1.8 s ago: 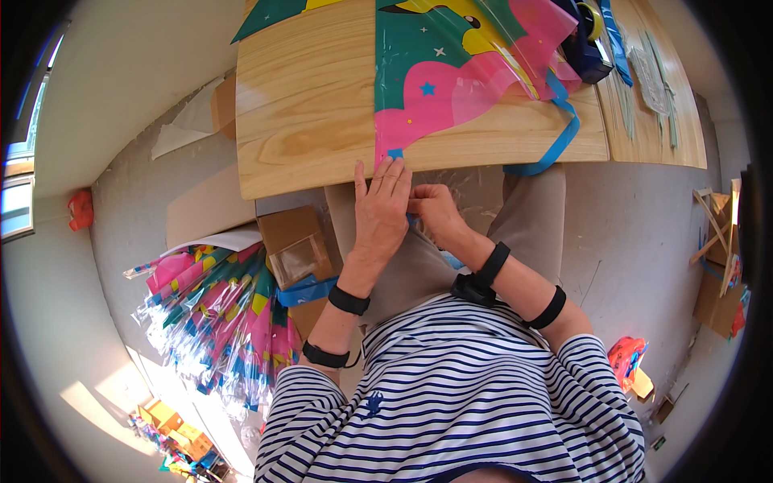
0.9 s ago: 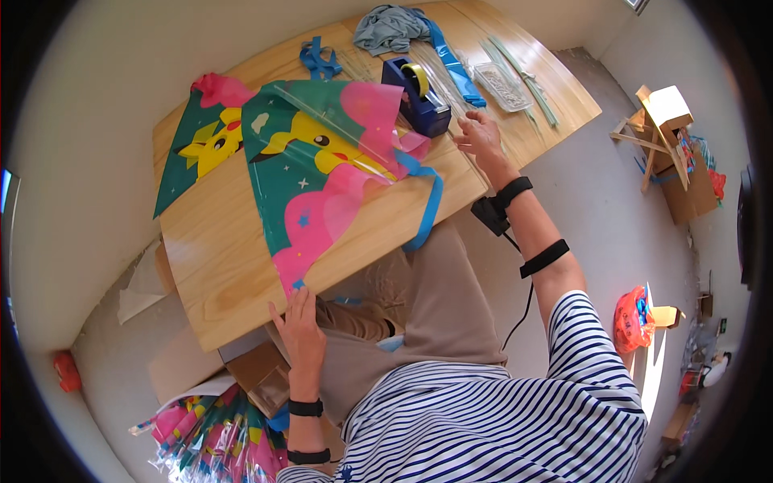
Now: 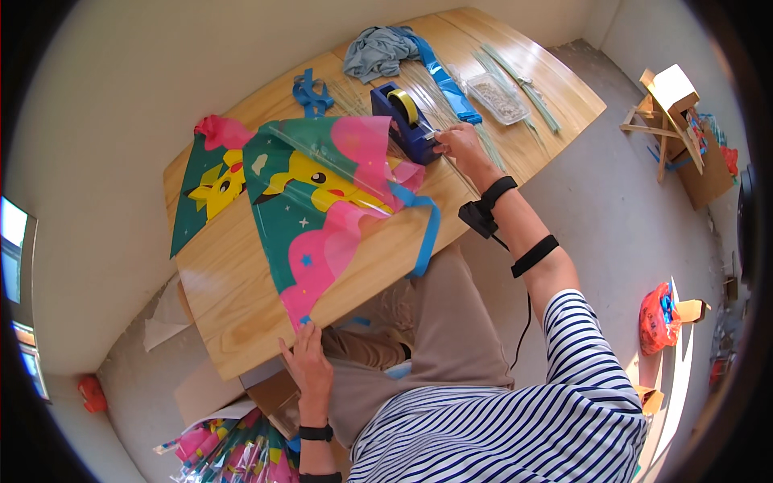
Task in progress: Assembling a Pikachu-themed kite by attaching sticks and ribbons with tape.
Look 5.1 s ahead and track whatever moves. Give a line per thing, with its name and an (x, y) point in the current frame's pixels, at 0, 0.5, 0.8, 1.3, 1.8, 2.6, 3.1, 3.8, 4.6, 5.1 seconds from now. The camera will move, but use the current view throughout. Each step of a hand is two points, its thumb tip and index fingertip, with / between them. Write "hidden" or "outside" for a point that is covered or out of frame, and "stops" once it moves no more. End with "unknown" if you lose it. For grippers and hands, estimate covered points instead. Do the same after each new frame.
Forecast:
green and pink Pikachu kite: (316, 186) (316, 187) (317, 186) (313, 189) (317, 193) (297, 206) (302, 206) stops
blue ribbon strip: (355, 320) (355, 322) (355, 321) (353, 323) (332, 330) (314, 318) stops
piece of clear tape: (432, 136) (438, 151) (435, 152) (428, 153) (384, 188) (305, 288) stops
left hand: (318, 349)/(318, 330) (319, 350)/(317, 331) (320, 350)/(318, 331) (318, 350)/(317, 334) (324, 344)/(321, 328) (330, 343)/(325, 326) (332, 347)/(321, 327) stops
right hand: (433, 131)/(434, 136) (451, 145)/(446, 150) (440, 144)/(439, 144) (431, 146)/(431, 151) (379, 181)/(383, 182) (314, 292)/(312, 286) (320, 289)/(319, 283) stops

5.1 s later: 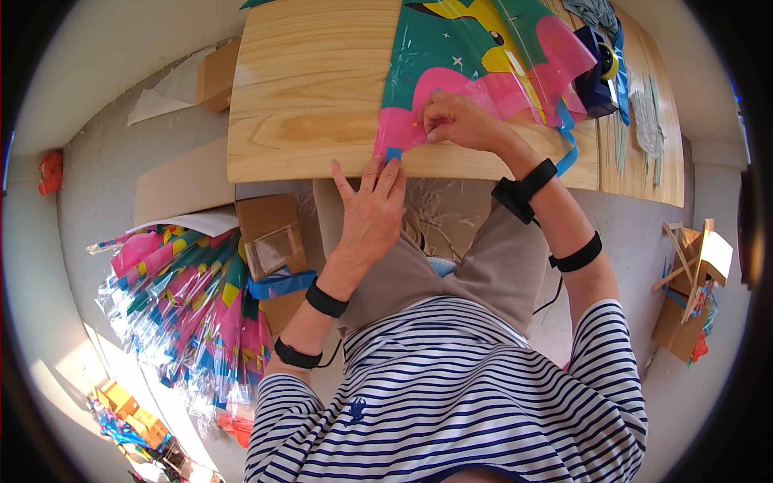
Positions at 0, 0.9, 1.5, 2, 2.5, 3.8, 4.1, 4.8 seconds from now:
blue ribbon strip: (393, 156) (393, 156) (393, 157) (397, 155) (396, 155) (396, 153) (392, 156) (390, 179)
piece of clear tape: (415, 126) (389, 142) (388, 144) (388, 146) (388, 145) (392, 147) (389, 146) (384, 153)
right hand: (430, 140)/(433, 131) (403, 136)/(406, 136) (397, 139)/(399, 140) (396, 138)/(393, 138) (397, 135)/(393, 133) (400, 138)/(404, 134) (394, 141)/(400, 135) (386, 150)/(399, 133)

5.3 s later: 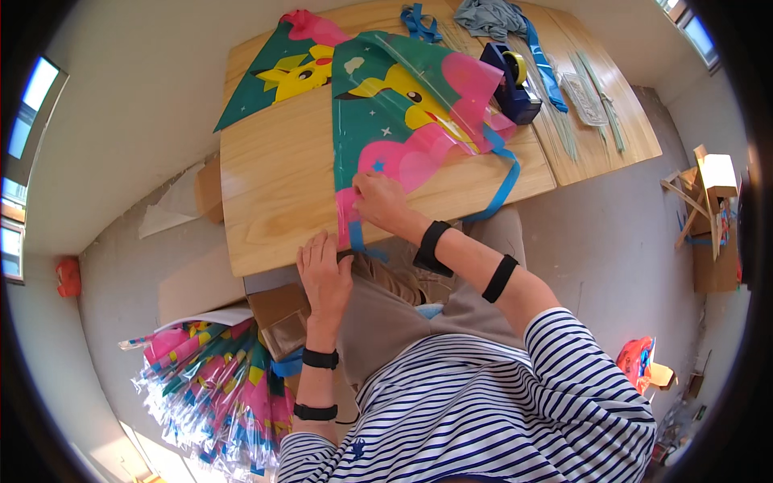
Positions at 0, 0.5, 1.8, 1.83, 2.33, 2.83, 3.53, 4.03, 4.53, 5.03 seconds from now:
green and pink Pikachu kite: (408, 106) (385, 109) (370, 129) (372, 129) (376, 129) (375, 131) (377, 130) (376, 129) (399, 121) (400, 140)
blue ribbon strip: (360, 244) (264, 237) stops
blue ribbon strip: hidden hidden hidden hidden hidden hidden (546, 67) (546, 65) (606, 47) (535, 274)
left hand: (350, 259)/(336, 236) (305, 221)/(288, 199) (380, 211)/(363, 183) (380, 214)/(363, 185) (370, 228)/(361, 197) (354, 262)/(348, 238) (374, 248)/(373, 226) (375, 250)/(372, 229) (392, 231)/(390, 202) (526, 301)/(516, 234)
right hand: (360, 196)/(361, 185) (469, 156)/(473, 136) (431, 198)/(430, 171) (432, 200)/(431, 173) (437, 201)/(436, 175) (557, 117)/(559, 109) (553, 108)/(549, 102) (558, 97)/(555, 95) (631, 59)/(629, 55) (568, 236)/(571, 223)

